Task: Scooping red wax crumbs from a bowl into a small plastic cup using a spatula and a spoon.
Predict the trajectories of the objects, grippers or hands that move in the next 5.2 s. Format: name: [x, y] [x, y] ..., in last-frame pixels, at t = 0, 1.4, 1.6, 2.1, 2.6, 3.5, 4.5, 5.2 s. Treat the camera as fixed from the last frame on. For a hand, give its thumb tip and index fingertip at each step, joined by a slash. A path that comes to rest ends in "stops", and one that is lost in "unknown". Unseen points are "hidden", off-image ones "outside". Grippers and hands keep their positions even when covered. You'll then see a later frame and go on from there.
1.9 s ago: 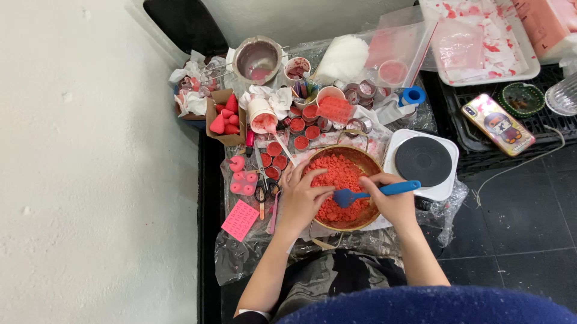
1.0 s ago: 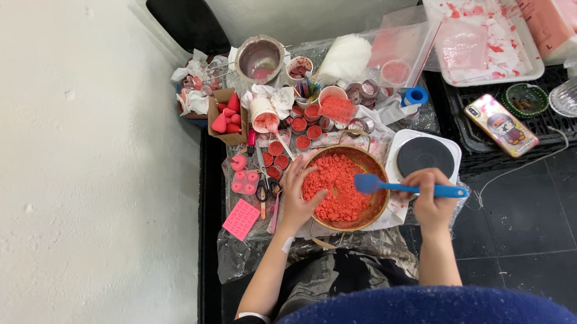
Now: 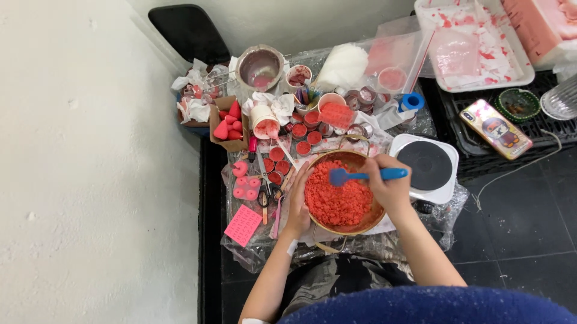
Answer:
blue silicone spatula: [368, 176] [374, 181] [362, 192] [367, 179] [423, 191] [418, 194] [402, 182] [396, 190]
left hand: [306, 203]/[312, 167] [306, 202]/[313, 169] [307, 201]/[315, 170] [308, 199]/[318, 173] [356, 193]/[356, 167] [363, 199]/[363, 169] [333, 187]/[332, 180] [340, 200]/[335, 199]
right hand: [368, 159]/[365, 169] [378, 160]/[370, 174] [360, 175]/[358, 188] [369, 165]/[364, 173] [449, 173]/[428, 188] [439, 174]/[419, 190] [416, 164]/[403, 178] [405, 171]/[393, 187]

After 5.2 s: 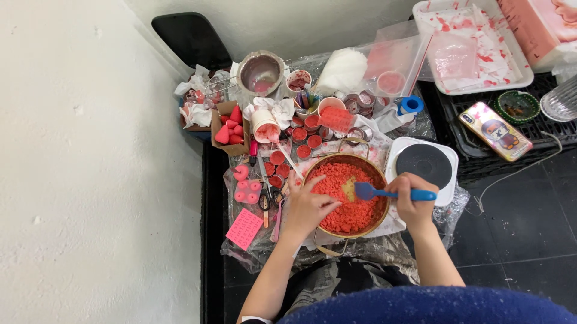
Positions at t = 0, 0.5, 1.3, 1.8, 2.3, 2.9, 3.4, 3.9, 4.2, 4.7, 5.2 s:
blue silicone spatula: [395, 193] [380, 200] [358, 208] [356, 195] [359, 177] [395, 196] [386, 192] [371, 183] [370, 185] [381, 189] [405, 188]
left hand: [340, 203]/[335, 203] [322, 195]/[329, 184] [308, 212]/[313, 171] [309, 211]/[314, 172] stops
right hand: [404, 174]/[393, 190] [379, 187]/[375, 195] [354, 205]/[356, 208] [355, 182]/[360, 190] [355, 169]/[363, 180] [403, 180]/[397, 197] [395, 178]/[388, 189] [371, 178]/[369, 185] [371, 177]/[367, 181] [386, 169]/[379, 184] [408, 172]/[399, 186]

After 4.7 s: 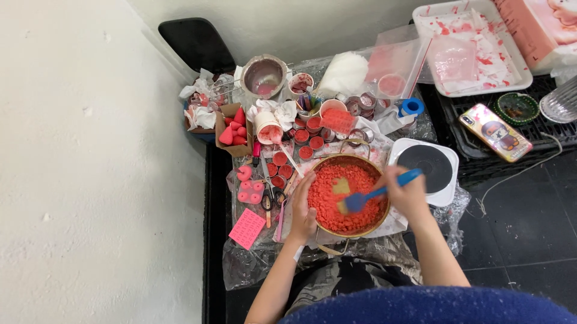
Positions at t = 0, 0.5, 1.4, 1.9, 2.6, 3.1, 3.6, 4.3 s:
blue silicone spatula: [382, 191] [406, 190] [371, 176] stops
flat red silicone mold: [338, 121] [338, 121] [330, 120] [332, 113] [350, 63] [331, 97] hidden hidden
clear zip bag with red residue: [397, 62] [397, 62] [397, 62] [397, 62] [397, 62] [397, 62] [394, 55] [397, 28]
left hand: [312, 208]/[313, 175] [311, 206]/[311, 174] [315, 126]/[314, 115] [315, 130]/[315, 128] [327, 117]/[318, 104] [331, 124]/[322, 113] [376, 95]/[372, 73] [362, 67]/[361, 68]
right hand: [387, 169]/[380, 185] [409, 173]/[400, 187] [338, 117]/[341, 105] [346, 116]/[351, 106] [355, 69]/[360, 62] [339, 101]/[340, 87] [414, 98]/[412, 86] [386, 94]/[396, 63]

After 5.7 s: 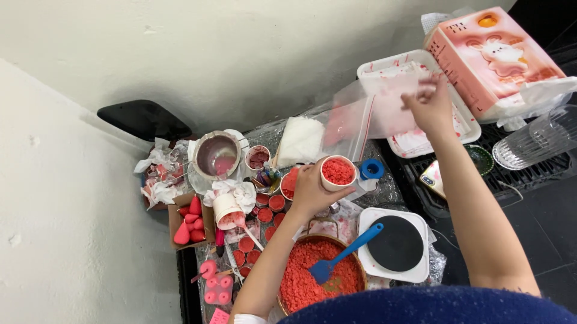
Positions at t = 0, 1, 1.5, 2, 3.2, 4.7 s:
small white cup: [337, 174] [275, 196] [331, 157] [355, 141] [326, 155] [304, 154]
translucent pinkish zip bag: [392, 105] [326, 172] [292, 183] [300, 182] [293, 184] [295, 172]
left hand: [353, 192]/[335, 160] [303, 214]/[275, 188] [355, 177]/[326, 146] [332, 162]/[320, 147] [327, 172]/[307, 160] [314, 215]/[264, 165]
right hand: [404, 97]/[422, 82] [353, 145]/[355, 133] [328, 194]/[332, 147] [349, 164]/[353, 131] [334, 174]/[321, 147] [302, 178]/[290, 143]

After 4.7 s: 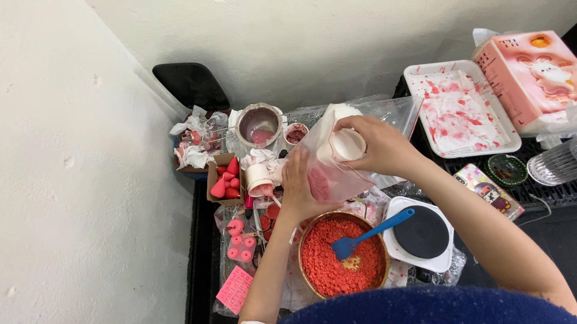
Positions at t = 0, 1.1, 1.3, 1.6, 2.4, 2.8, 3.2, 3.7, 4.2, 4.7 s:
blue silicone spatula: [372, 232] [372, 232] [372, 232] [372, 232] [372, 232] [372, 232] [372, 232] [374, 245] [373, 245] [381, 250]
small white cup: [345, 146] [427, 117] [471, 115] [543, 126] [556, 139] [536, 142] [384, 161] [294, 236] stops
translucent pinkish zip bag: [332, 162] [347, 121] [400, 78] [499, 51] [524, 103] [556, 100] [463, 131] stops
left hand: [342, 208]/[303, 149] [349, 161]/[325, 131] [383, 125]/[366, 84] [438, 97]/[461, 49] [452, 139]/[472, 104] [479, 170]/[479, 107] [395, 180]/[380, 143] [308, 248]/[288, 221] [307, 248]/[281, 228] [306, 251]/[278, 228]
right hand: [342, 167]/[337, 131] [452, 112]/[426, 99] [503, 112]/[475, 99] outside/[547, 108] outside/[555, 129] [571, 146]/[540, 130] [407, 168]/[395, 159] [402, 247]/[402, 227] [383, 245]/[380, 239] [391, 254]/[391, 250]

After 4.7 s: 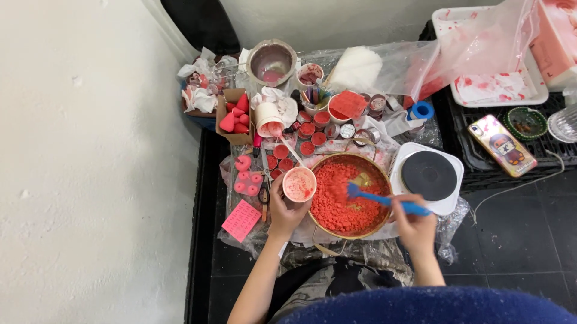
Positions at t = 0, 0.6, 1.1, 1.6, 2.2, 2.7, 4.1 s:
blue silicone spatula: [386, 201] [388, 206] [386, 214] [414, 213] [373, 214] [419, 207] [371, 214]
small white cup: [299, 185] [309, 189] [336, 190] [332, 188] [323, 187] [326, 189] [317, 171]
left hand: [311, 199]/[284, 175] [316, 202]/[296, 177] [344, 210]/[327, 177] [337, 205]/[320, 174] [333, 200]/[313, 174] [332, 206]/[311, 174] [330, 184]/[299, 161]
right hand: [396, 204]/[396, 199] [407, 209]/[406, 208] [402, 226]/[404, 223] [431, 219]/[430, 216] [391, 213]/[386, 213] [446, 211]/[442, 208] [389, 215]/[381, 211]

